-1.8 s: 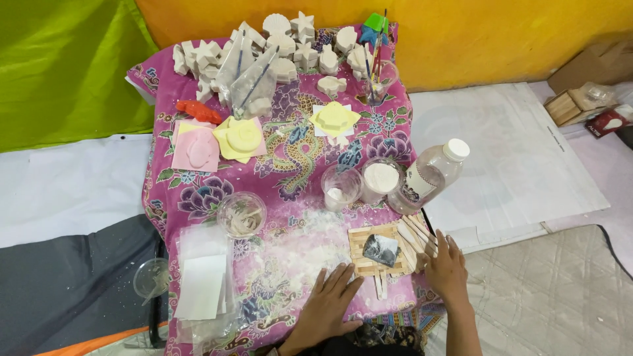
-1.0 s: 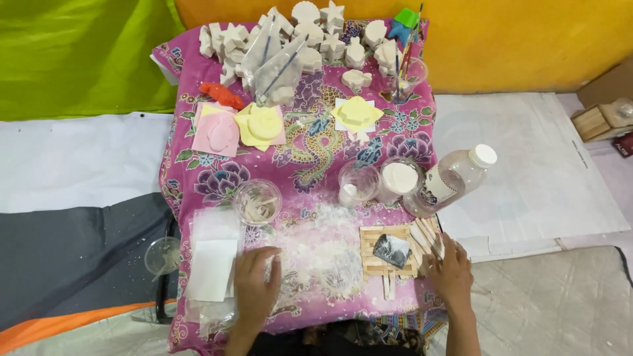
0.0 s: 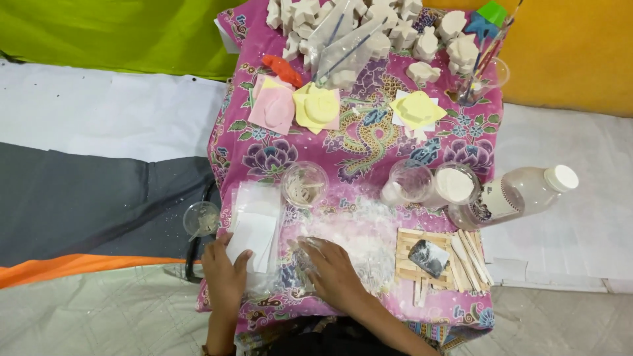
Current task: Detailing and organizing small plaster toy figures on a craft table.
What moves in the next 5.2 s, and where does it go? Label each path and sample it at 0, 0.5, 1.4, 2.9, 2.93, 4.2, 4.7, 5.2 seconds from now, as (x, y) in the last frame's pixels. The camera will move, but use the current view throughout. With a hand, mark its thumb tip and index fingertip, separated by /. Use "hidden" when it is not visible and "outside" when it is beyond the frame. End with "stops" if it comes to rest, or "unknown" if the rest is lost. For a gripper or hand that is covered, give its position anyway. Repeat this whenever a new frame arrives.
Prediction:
yellow silicone mold: (416, 109) (416, 109) (414, 107) (417, 107) (417, 108) (350, 236) (345, 237) (351, 236)
small white paper square: (413, 112) (413, 112) (409, 109) (411, 108) (411, 109) (345, 238) stops
left hand: (250, 249)/(230, 236) (240, 246)/(228, 237) (382, 282)/(388, 284) (355, 280)/(362, 276) (354, 278)/(361, 273) (345, 240)/(332, 231) (339, 241)/(335, 224) (338, 252)/(336, 233)
right hand: (308, 273)/(300, 242) (416, 272)/(433, 237) (417, 106)/(438, 91) (412, 113)/(429, 97) (411, 114)/(427, 99) (353, 260)/(358, 219) (350, 259)/(353, 230) (345, 259)/(344, 236)

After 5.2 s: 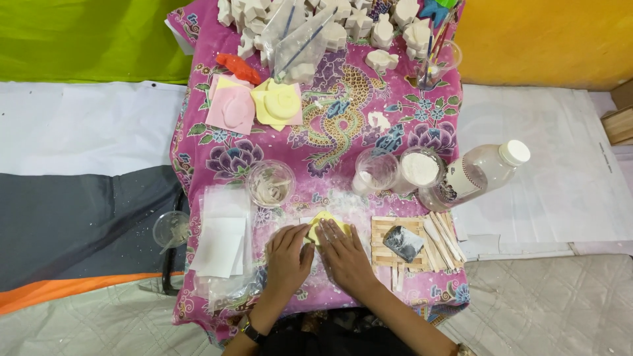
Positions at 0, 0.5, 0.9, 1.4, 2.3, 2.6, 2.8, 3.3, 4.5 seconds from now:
left hand: (313, 245)/(310, 226) (308, 247)/(309, 227) (336, 269)/(332, 236) (337, 270)/(332, 236) (319, 245)/(312, 217) (321, 248)/(316, 220) (321, 248)/(316, 221) (318, 246)/(315, 221) (309, 237)/(310, 227)
right hand: (320, 252)/(316, 229) (315, 256)/(309, 235) (348, 246)/(350, 220) (343, 248)/(346, 222) (320, 247)/(326, 219) (318, 248)/(327, 216) (322, 249)/(327, 216) (327, 251)/(328, 217) (334, 252)/(323, 229)

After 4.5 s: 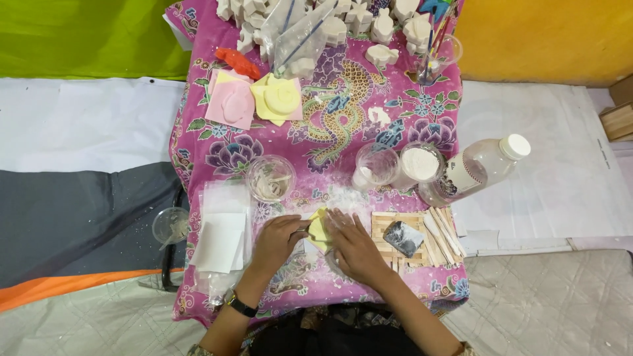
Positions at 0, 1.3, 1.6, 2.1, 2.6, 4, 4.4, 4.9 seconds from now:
left hand: (309, 233)/(310, 223) (307, 233)/(307, 227) (314, 239)/(309, 215) (322, 244)/(317, 217) (317, 241)/(310, 223) (311, 235)/(306, 230) stops
right hand: (333, 248)/(323, 224) (323, 244)/(316, 221) (325, 247)/(328, 220) (324, 245)/(329, 209) (326, 244)/(333, 215) (308, 250)/(305, 226) (329, 246)/(326, 223) (312, 239)/(306, 219)

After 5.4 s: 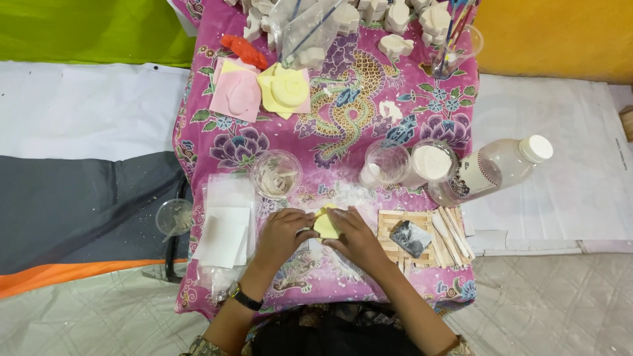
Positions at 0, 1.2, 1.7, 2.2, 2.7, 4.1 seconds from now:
left hand: (318, 234)/(312, 226) (317, 233)/(311, 228) (320, 232)/(312, 226) (319, 234)/(312, 226) (333, 242)/(321, 215) (309, 236)/(318, 224)
right hand: (322, 243)/(325, 210) (316, 252)/(313, 224) (327, 240)/(330, 215) (317, 241)/(328, 212) (332, 243)/(335, 218) (325, 242)/(323, 216)

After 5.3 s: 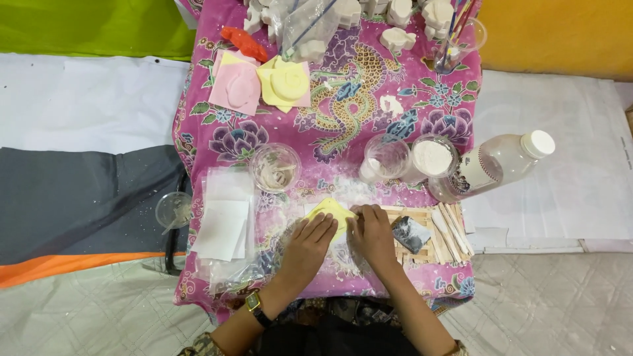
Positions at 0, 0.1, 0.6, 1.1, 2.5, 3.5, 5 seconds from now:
yellow silicone mold: (328, 216) (328, 215) (329, 214) (329, 215) (319, 212) (319, 214) (302, 205)
left hand: (330, 238)/(336, 224) (329, 236)/(335, 223) (331, 233)/(339, 221) (329, 232)/(339, 222) (326, 237)/(325, 229) (320, 224)/(318, 230) (287, 205)/(292, 208)
right hand: (350, 219)/(356, 214) (350, 220)/(356, 215) (349, 223)/(353, 222) (350, 218)/(354, 221) (329, 220)/(337, 220) (340, 222)/(342, 214) (339, 223)/(337, 212)

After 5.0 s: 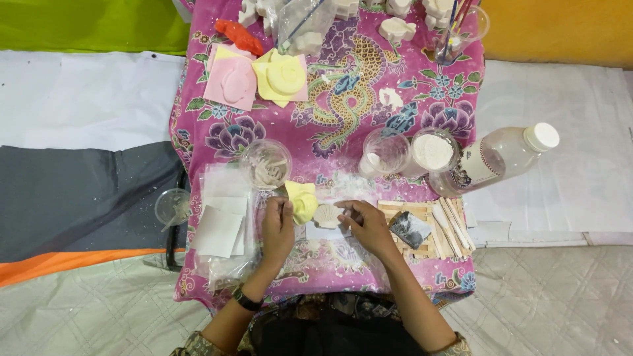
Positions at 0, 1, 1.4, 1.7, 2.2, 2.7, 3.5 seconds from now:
yellow silicone mold: (301, 201) (318, 231) (306, 227) (295, 229) (288, 233) (292, 234) (291, 228)
left hand: (286, 200)/(291, 204) (310, 240)/(305, 222) (303, 234)/(294, 223) (290, 230)/(278, 224) (283, 234)/(269, 219) (287, 234)/(283, 229) (274, 233)/(274, 212)
right hand: (338, 219)/(336, 207) (326, 235)/(318, 234) (314, 231)/(312, 232) (300, 230)/(308, 235) (292, 237)/(300, 231) (295, 227)/(299, 226) (300, 218)/(299, 224)

